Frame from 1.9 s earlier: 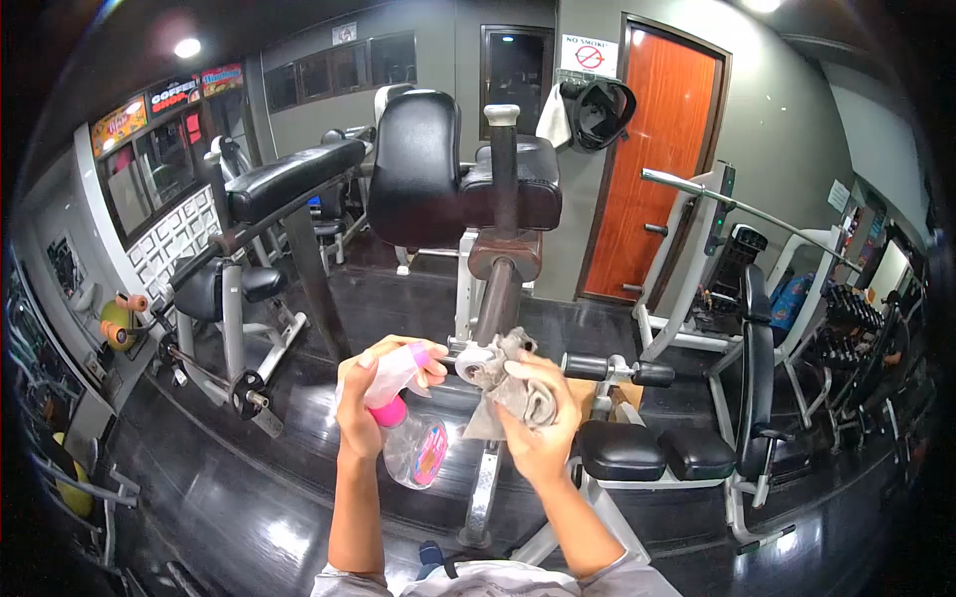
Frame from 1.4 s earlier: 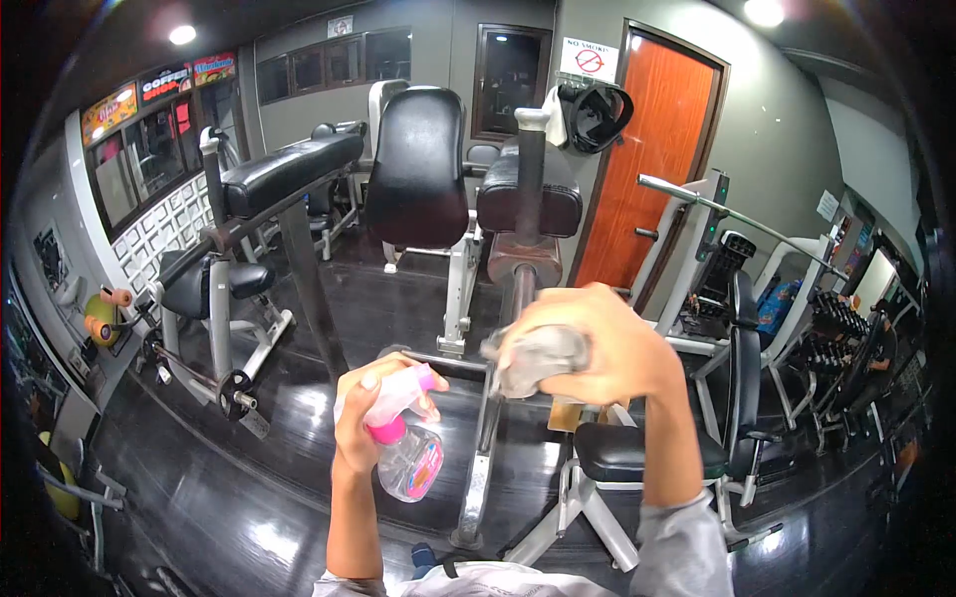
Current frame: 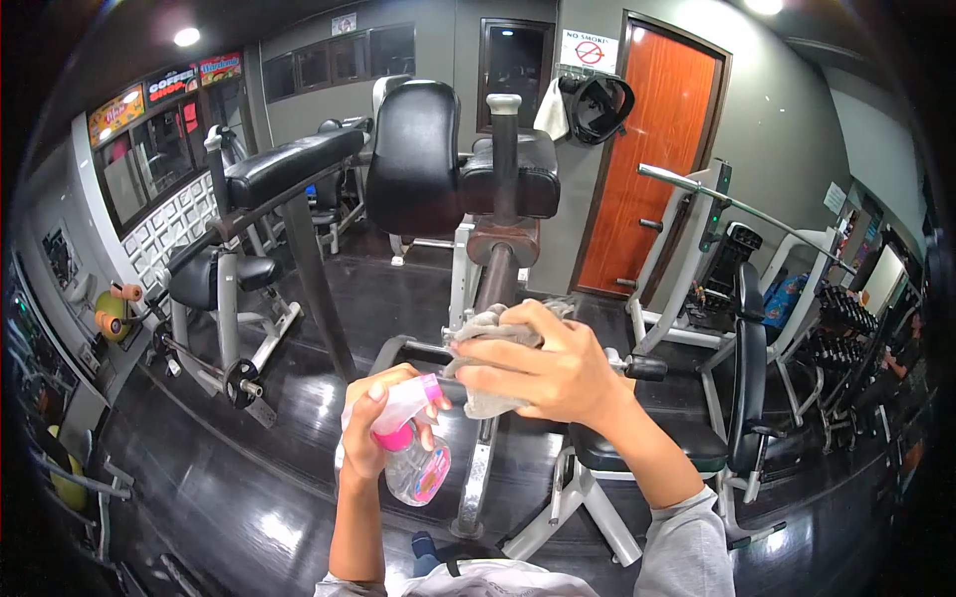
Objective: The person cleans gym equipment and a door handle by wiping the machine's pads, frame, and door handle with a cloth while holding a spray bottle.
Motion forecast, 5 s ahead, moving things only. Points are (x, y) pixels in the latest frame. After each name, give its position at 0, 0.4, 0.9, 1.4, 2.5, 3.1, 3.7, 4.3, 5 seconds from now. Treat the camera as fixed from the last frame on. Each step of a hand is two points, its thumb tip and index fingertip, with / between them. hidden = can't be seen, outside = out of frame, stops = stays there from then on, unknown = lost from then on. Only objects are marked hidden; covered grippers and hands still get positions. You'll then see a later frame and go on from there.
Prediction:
clear spray bottle with pink nozzle: (405, 442) (479, 488) (600, 404) (609, 297) (578, 198) (565, 165) (565, 167) (563, 177) (566, 180)
gray cleaning cloth: (493, 358) (576, 362) (667, 352) (656, 302) (622, 230) (576, 168) (553, 150) (549, 144) (549, 154)
left hand: (372, 383)/(431, 406) (462, 435)/(500, 443) (608, 350)/(609, 370) (610, 258)/(617, 279) (585, 182)/(582, 189) (568, 158)/(563, 161) (565, 157)/(560, 162) (557, 162)/(554, 171) (561, 162)/(555, 174)
right hand: (506, 377)/(474, 366) (581, 376)/(565, 361) (667, 349)/(672, 325) (655, 294)/(658, 282) (631, 221)/(625, 218) (576, 167)/(574, 160) (549, 148)/(549, 139) (542, 146)/(548, 135) (543, 156)/(548, 142)

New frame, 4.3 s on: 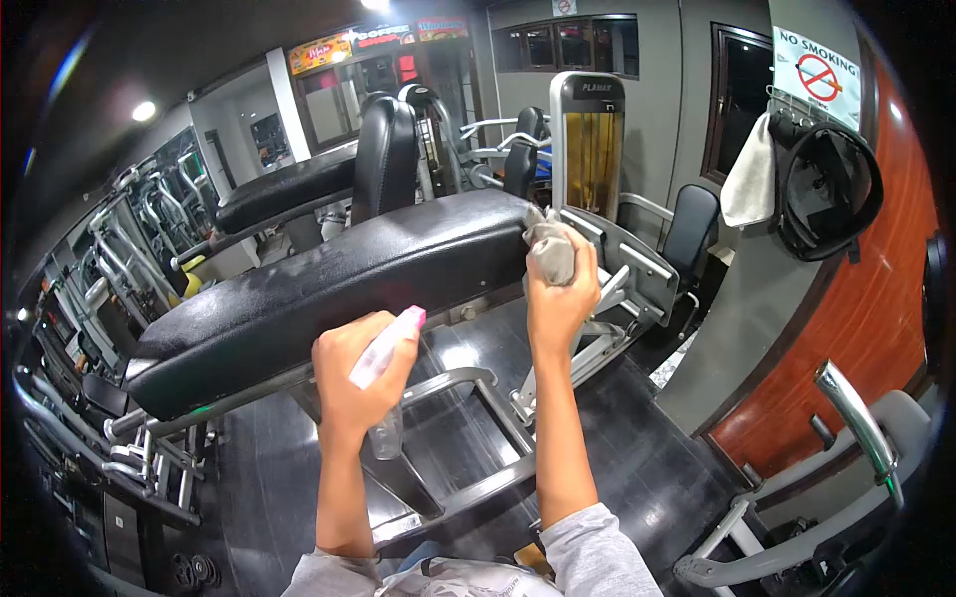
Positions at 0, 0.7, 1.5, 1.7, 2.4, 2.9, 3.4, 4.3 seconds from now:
clear spray bottle with pink nozzle: (385, 373) (368, 388) (345, 393) (333, 396) (254, 435) (255, 435) (236, 453) (189, 488)
gray cleaning cloth: (550, 251) (498, 284) (483, 300) (458, 297) (332, 361) (303, 371) (271, 366) (264, 387)
left hand: (407, 331)/(400, 345) (393, 338)/(394, 355) (356, 341)/(369, 352) (334, 348)/(355, 357) (258, 395)/(265, 395) (263, 389)/(272, 397) (230, 403)/(245, 410) (170, 445)/(188, 451)
right hand: (530, 252)/(556, 226) (481, 284)/(502, 253) (466, 304)/(478, 269) (436, 303)/(454, 263) (345, 361)/(331, 332) (317, 374)/(300, 344) (285, 376)/(254, 341) (273, 393)/(244, 369)

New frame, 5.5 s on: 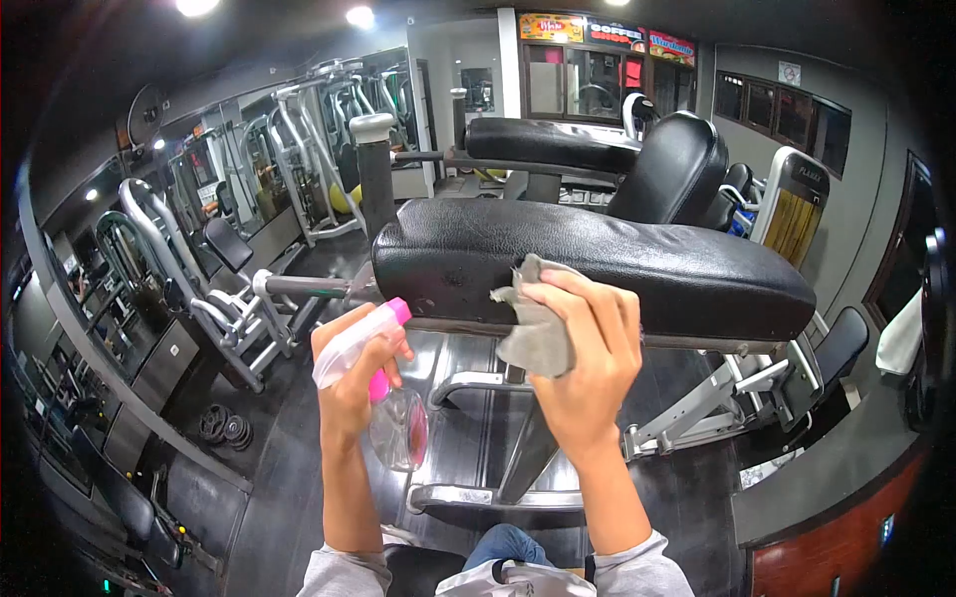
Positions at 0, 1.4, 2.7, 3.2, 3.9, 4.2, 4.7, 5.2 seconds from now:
clear spray bottle with pink nozzle: (381, 387) (344, 430) (357, 443) (409, 439) (507, 428) (542, 427) (607, 415) (691, 388)
gray cleaning cloth: (535, 319) (409, 336) (385, 354) (475, 365) (583, 371) (706, 370) (763, 400) (733, 381)
left hand: (389, 329)/(402, 340) (340, 378)/(353, 380) (366, 411)/(372, 414) (418, 406)/(423, 407) (522, 393)/(524, 394) (566, 397)/(565, 399) (638, 393)/(630, 400) (719, 378)/(706, 374)
right hand: (526, 331)/(529, 286) (405, 347)/(392, 318) (403, 367)/(387, 332) (480, 371)/(477, 336) (585, 372)/(596, 339) (685, 361)/(707, 338) (753, 382)/(772, 365) (728, 373)/(745, 346)

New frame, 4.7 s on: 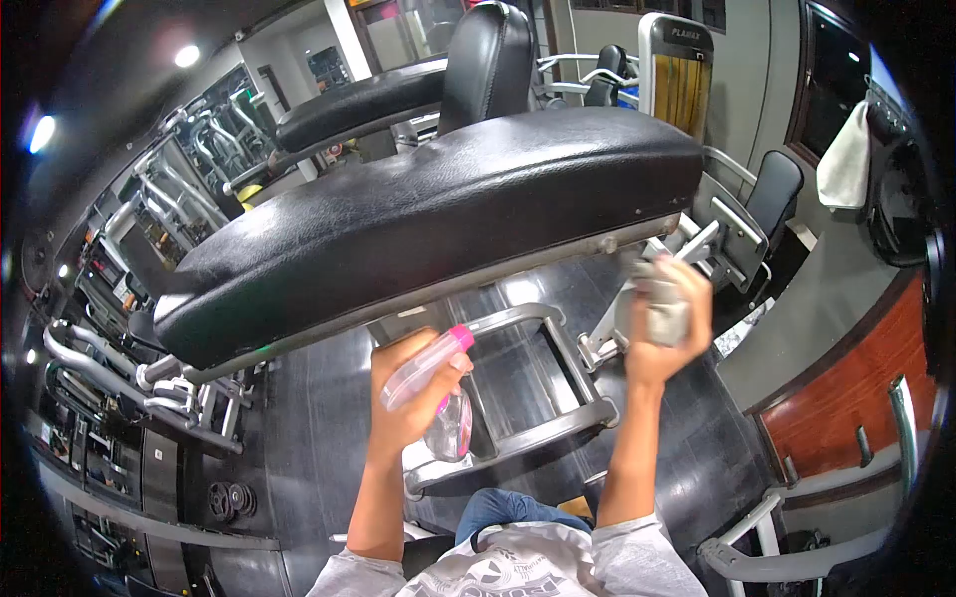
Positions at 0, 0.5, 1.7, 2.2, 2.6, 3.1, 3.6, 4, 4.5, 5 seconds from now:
clear spray bottle with pink nozzle: (436, 391) (533, 326) (546, 314) (438, 396) (399, 411) (348, 450) (352, 462) (370, 462) (386, 463) (393, 469)
gray cleaning cloth: (660, 303) (612, 288) (616, 284) (562, 363) (472, 373) (455, 361) (420, 385) (426, 390) (445, 371) (469, 358)
left hand: (463, 354)/(465, 361) (571, 301)/(556, 299) (581, 285)/(563, 292) (460, 354)/(451, 368) (399, 372)/(402, 379) (355, 421)/(365, 423) (359, 441)/(369, 441) (373, 435)/(383, 437) (396, 439)/(401, 442) (403, 447)/(405, 450)
right hand: (639, 282)/(657, 254) (606, 278)/(610, 240) (612, 270)/(629, 257) (582, 346)/(583, 321) (468, 378)/(495, 336) (447, 368)/(448, 341) (422, 394)/(400, 374) (426, 403)/(407, 386) (444, 385)/(434, 365) (464, 351)/(476, 331)

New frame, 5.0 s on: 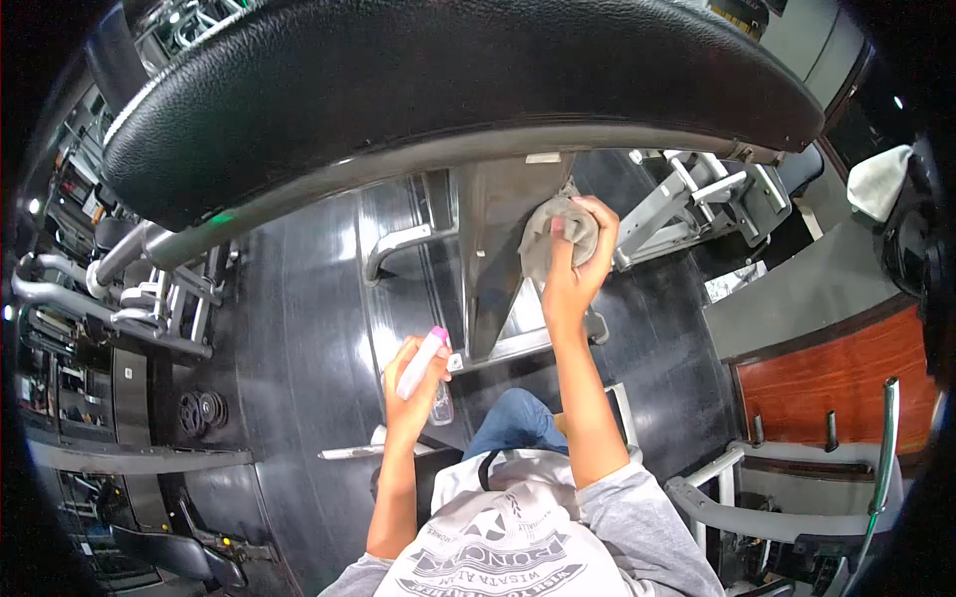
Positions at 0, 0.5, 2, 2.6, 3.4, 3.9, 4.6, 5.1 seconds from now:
clear spray bottle with pink nozzle: (430, 376) (437, 370) (434, 386) (437, 386) (420, 394) (454, 393) (609, 360) (682, 302)
gray cleaning cloth: (556, 239) (535, 287) (517, 296) (525, 298) (471, 330) (535, 299) (702, 389) (730, 367)
left hand: (445, 346)/(445, 351) (453, 343)/(452, 348) (446, 360)/(449, 363) (450, 361)/(451, 364) (430, 368)/(433, 371) (471, 373)/(471, 376) (633, 356)/(626, 358) (699, 307)/(696, 309)
right hand: (549, 230)/(571, 208) (538, 268)/(546, 252) (511, 291)/(533, 274) (527, 284)/(535, 274) (498, 307)/(483, 303) (554, 280)/(539, 274) (728, 393)/(716, 372) (755, 375)/(741, 355)

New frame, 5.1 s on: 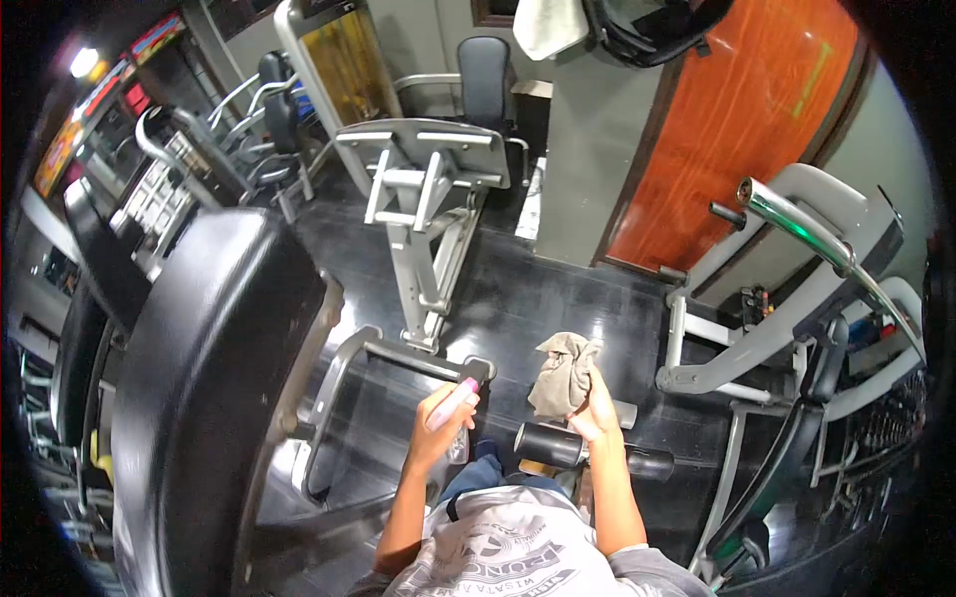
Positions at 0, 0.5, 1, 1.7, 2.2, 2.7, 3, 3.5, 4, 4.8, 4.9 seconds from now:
clear spray bottle with pink nozzle: (454, 412) (462, 347) (479, 267) (649, 164) (700, 182) (713, 202) (708, 207) (688, 187) stops
gray cleaning cloth: (563, 375) (560, 346) (554, 227) (696, 199) (724, 231) (738, 242) (742, 227) (708, 204) (710, 204) (721, 234) (713, 230)
left hand: (472, 398)/(474, 396) (481, 340)/(481, 337) (496, 261)/(498, 261) (667, 166)/(664, 170) (720, 187)/(716, 190) (728, 205)/(721, 207) (722, 209)/(717, 212) (697, 184)/(695, 188) stops
right hand: (592, 354)/(564, 349) (589, 326)/(563, 317) (571, 209)/(556, 210) (710, 197)/(701, 190) (732, 228)/(731, 234) (742, 234)/(742, 248) (739, 225)/(748, 230) (708, 210)/(715, 204) (714, 204)/(717, 207) (730, 234)/(726, 231) (722, 229)/(717, 225)

